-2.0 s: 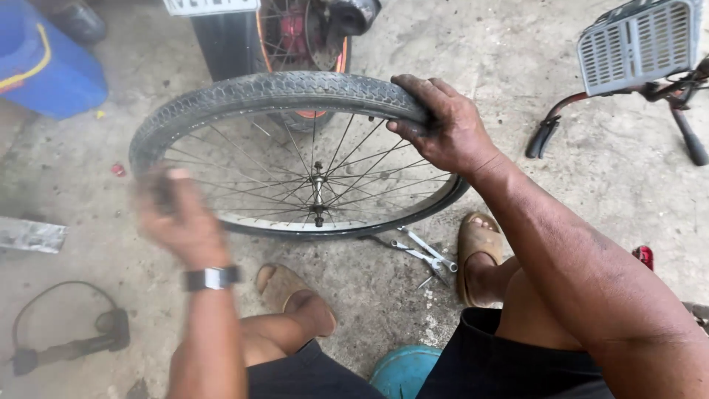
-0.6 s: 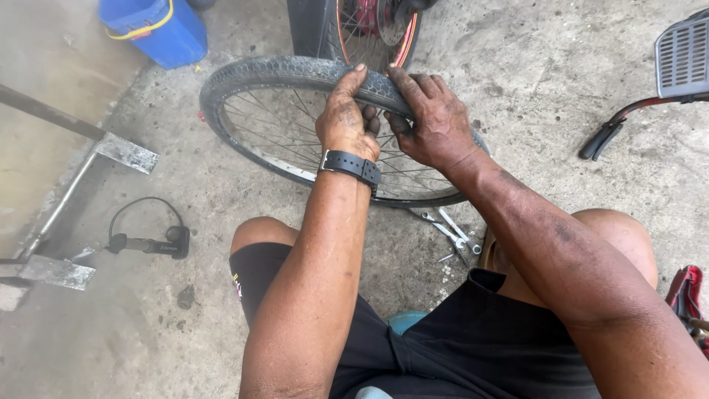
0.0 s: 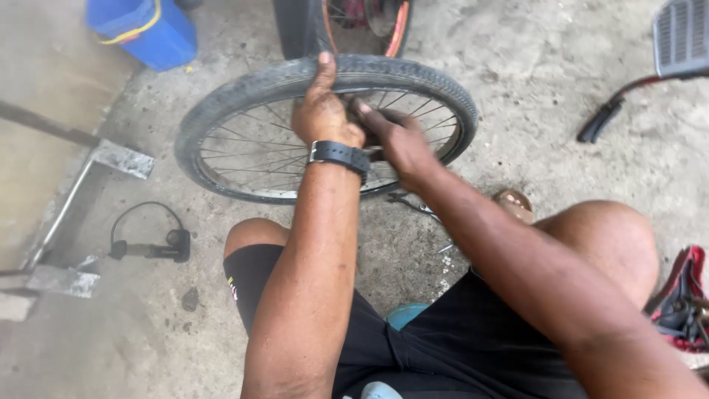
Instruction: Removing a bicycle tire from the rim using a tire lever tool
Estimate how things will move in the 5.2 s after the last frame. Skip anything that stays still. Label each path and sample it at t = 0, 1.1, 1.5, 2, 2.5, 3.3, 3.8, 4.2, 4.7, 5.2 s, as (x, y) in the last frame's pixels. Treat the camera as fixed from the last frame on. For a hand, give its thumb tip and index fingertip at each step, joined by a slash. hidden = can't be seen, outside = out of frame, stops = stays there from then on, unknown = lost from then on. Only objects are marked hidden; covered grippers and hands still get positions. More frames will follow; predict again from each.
bicycle wheel with worn black tire: (327, 133) (395, 133) (394, 139) (378, 155) (376, 155) (362, 184) (351, 175) (326, 132) (314, 183) (320, 176)
left hand: (327, 51)/(326, 68) (337, 108)/(344, 47) (345, 98)/(354, 53) (361, 123)/(368, 78) (362, 105)/(369, 83) (345, 174)/(341, 184) (317, 136)/(326, 142) (275, 73)/(283, 93) (304, 233)/(294, 217) (308, 234)/(299, 214)
right hand: (357, 103)/(350, 124) (393, 64)/(374, 94) (401, 73)/(387, 103) (416, 96)/(405, 122) (417, 94)/(405, 113) (409, 141)/(394, 157) (415, 163)/(434, 107) (396, 115)/(406, 83) (350, 224)/(347, 226) (343, 224)/(332, 215)

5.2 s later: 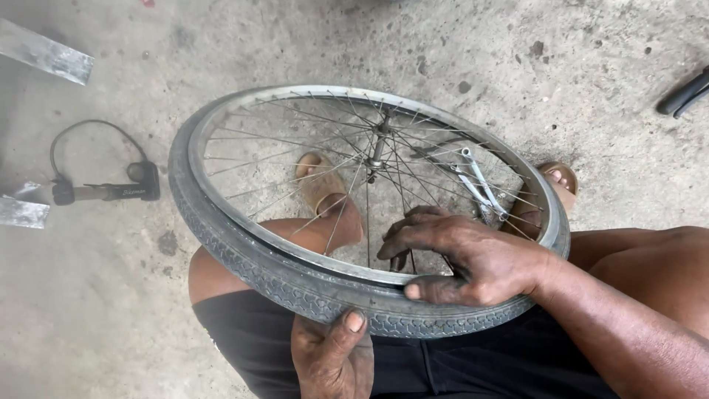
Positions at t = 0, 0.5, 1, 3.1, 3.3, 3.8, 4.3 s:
bicycle wheel with worn black tire: (369, 199) (368, 201) (388, 168) (469, 12) (470, 7) (462, 15) (349, 30)
left hand: (359, 316)/(334, 257) (355, 317)/(319, 256) (332, 254)/(332, 205) outside outside outside outside
right hand: (409, 295)/(383, 260) (393, 282)/(383, 289) (417, 222)/(391, 213) outside outside outside outside

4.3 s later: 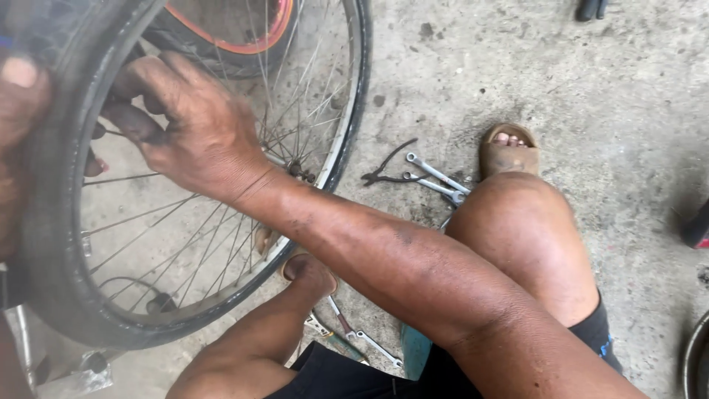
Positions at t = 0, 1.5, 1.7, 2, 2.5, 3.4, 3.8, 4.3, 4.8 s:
bicycle wheel with worn black tire: (205, 144) (184, 136) (173, 156) (160, 195) (145, 208) (142, 197) stops
right hand: (111, 106)/(122, 96) (103, 99)/(103, 75) (102, 110)/(93, 80) (106, 120)/(94, 91) (122, 129)/(148, 136) (104, 128)/(100, 111) (106, 124)/(101, 112) (110, 125)/(95, 121) (102, 130)/(104, 133)

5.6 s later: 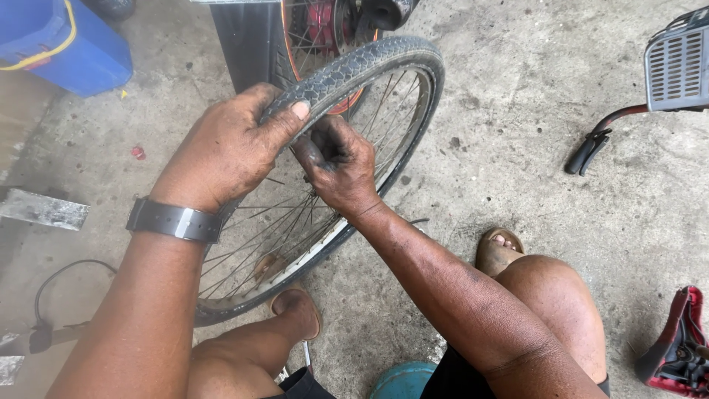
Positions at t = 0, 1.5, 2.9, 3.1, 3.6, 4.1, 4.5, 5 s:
left hand: (304, 105)/(271, 86) (299, 105)/(289, 117) (299, 106)/(294, 116) (298, 104)/(291, 117) stops
right hand: (300, 139)/(316, 150) (298, 137)/(293, 125) (301, 141)/(308, 137) (296, 140)/(301, 126) (302, 136)/(300, 129) (297, 137)/(310, 137) (298, 138)/(310, 140) (288, 145)/(307, 131)

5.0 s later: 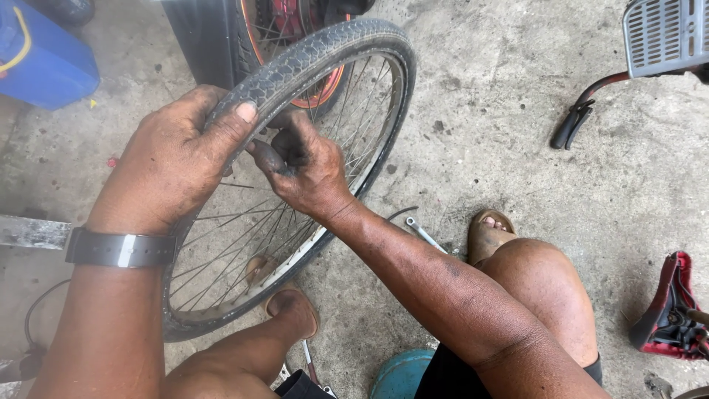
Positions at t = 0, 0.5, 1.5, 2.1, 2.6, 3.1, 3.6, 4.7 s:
right hand: (250, 148)/(269, 131) (267, 139)/(260, 131) (249, 147)/(267, 130) (268, 142)/(264, 134) (267, 140)/(266, 138) (265, 143)/(262, 130) (256, 147)/(266, 127) (262, 143)/(275, 129)

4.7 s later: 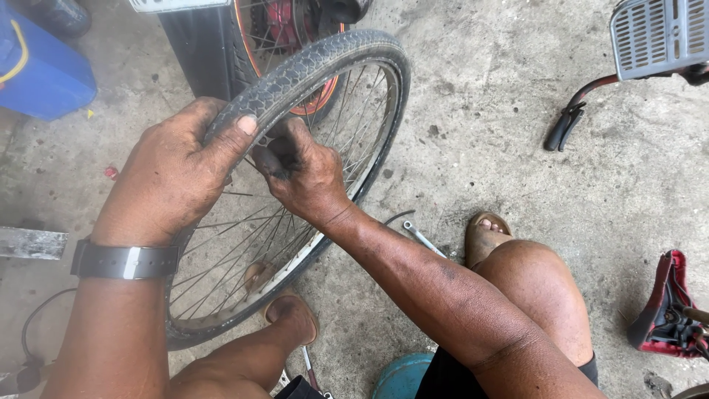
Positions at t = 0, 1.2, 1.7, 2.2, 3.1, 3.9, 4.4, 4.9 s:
bicycle wheel with worn black tire: (280, 191) (280, 191) (281, 192) (282, 192) (282, 192) (280, 190) (275, 191) (227, 196)
left hand: (248, 120)/(245, 130) (251, 120)/(246, 125) (251, 121)/(246, 130) (255, 124)/(247, 131) (254, 121)/(248, 128) (251, 121)/(245, 129) (245, 122)/(229, 121) (120, 218)/(140, 206)
right hand: (258, 151)/(271, 137) (259, 155)/(261, 141) (259, 156)/(260, 140) (266, 153)/(266, 135) (262, 150)/(258, 139) (268, 148)/(265, 146) (275, 155)/(279, 157) (419, 211)/(420, 214)

